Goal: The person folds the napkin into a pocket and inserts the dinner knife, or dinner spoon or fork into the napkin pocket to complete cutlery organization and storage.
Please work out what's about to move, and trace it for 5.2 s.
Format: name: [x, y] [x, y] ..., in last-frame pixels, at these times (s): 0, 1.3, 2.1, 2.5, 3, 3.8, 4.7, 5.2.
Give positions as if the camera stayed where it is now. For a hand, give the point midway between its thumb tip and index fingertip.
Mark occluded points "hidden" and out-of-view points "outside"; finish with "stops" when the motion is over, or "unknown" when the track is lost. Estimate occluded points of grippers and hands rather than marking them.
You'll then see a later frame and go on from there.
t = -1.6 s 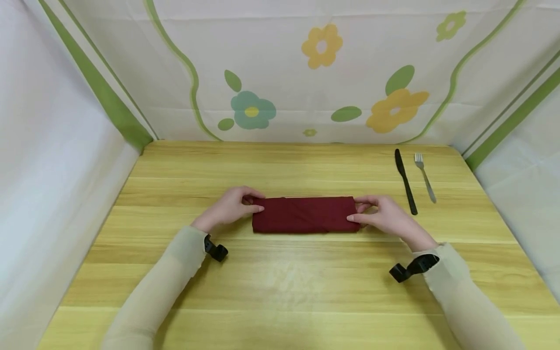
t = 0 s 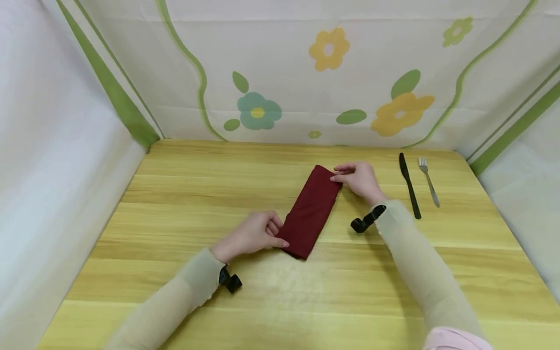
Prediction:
left hand: [284, 239] [298, 244] [314, 241] stops
right hand: [334, 174] [321, 182] [337, 181] [366, 171] [415, 159] [418, 177] [406, 190] [405, 189]

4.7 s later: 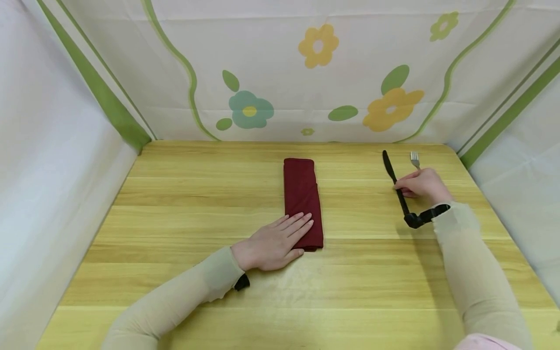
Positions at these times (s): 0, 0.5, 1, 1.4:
black dinner knife: [396, 183] [396, 183] [388, 166] [365, 161]
right hand: [398, 185] [398, 184] [385, 172] [362, 170]

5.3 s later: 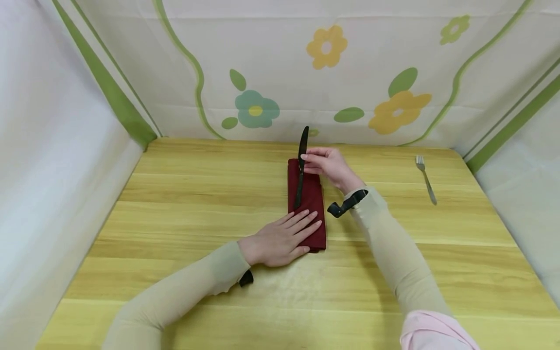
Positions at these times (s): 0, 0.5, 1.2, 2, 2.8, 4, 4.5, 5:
black dinner knife: [301, 168] [299, 179] [298, 188] [299, 187] [298, 192] [296, 198] stops
right hand: [304, 155] [301, 166] [299, 176] [301, 163] [300, 170] [300, 170] [312, 152] [333, 145]

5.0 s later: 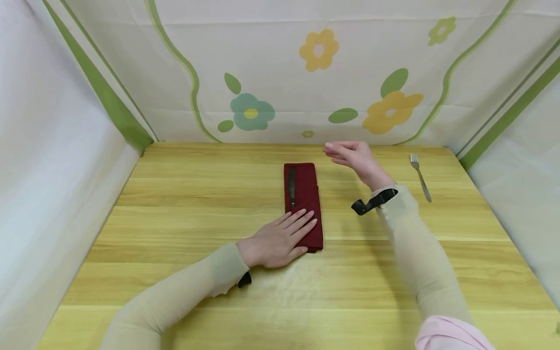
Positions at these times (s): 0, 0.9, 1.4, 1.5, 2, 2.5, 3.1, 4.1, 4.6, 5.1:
silver fork: [421, 177] [421, 177] [421, 177] [421, 177] [421, 177] [421, 177] [421, 177] [418, 180] [411, 166] [395, 166]
right hand: [328, 145] [377, 152] [416, 157] [423, 157] [435, 166] [434, 174] [425, 173] [421, 178] [412, 162] [394, 160]

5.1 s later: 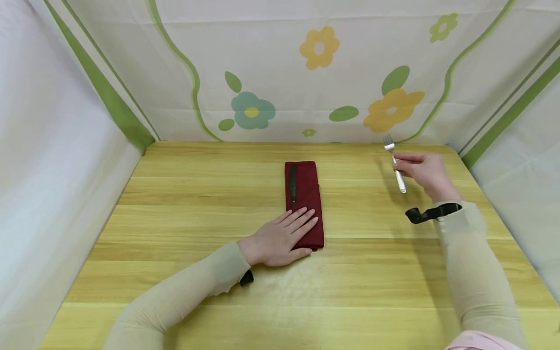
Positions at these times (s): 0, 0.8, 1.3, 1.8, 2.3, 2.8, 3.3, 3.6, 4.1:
silver fork: [396, 163] [364, 157] [334, 168] [320, 177] [319, 179] [325, 178] [342, 162] [341, 161] [334, 159]
left hand: [315, 237] [317, 234] [318, 205] [316, 207] [316, 210] [319, 211] [324, 225] [325, 236] [324, 235]
right hand: [395, 158] [363, 156] [333, 172] [321, 181] [322, 172] [327, 169] [342, 154] [343, 154] [336, 152]

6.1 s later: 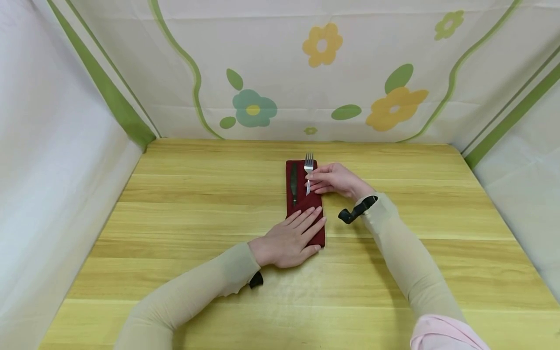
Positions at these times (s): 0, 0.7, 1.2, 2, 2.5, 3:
silver fork: [309, 179] [309, 178] [308, 185] [308, 185] [308, 188] [308, 191]

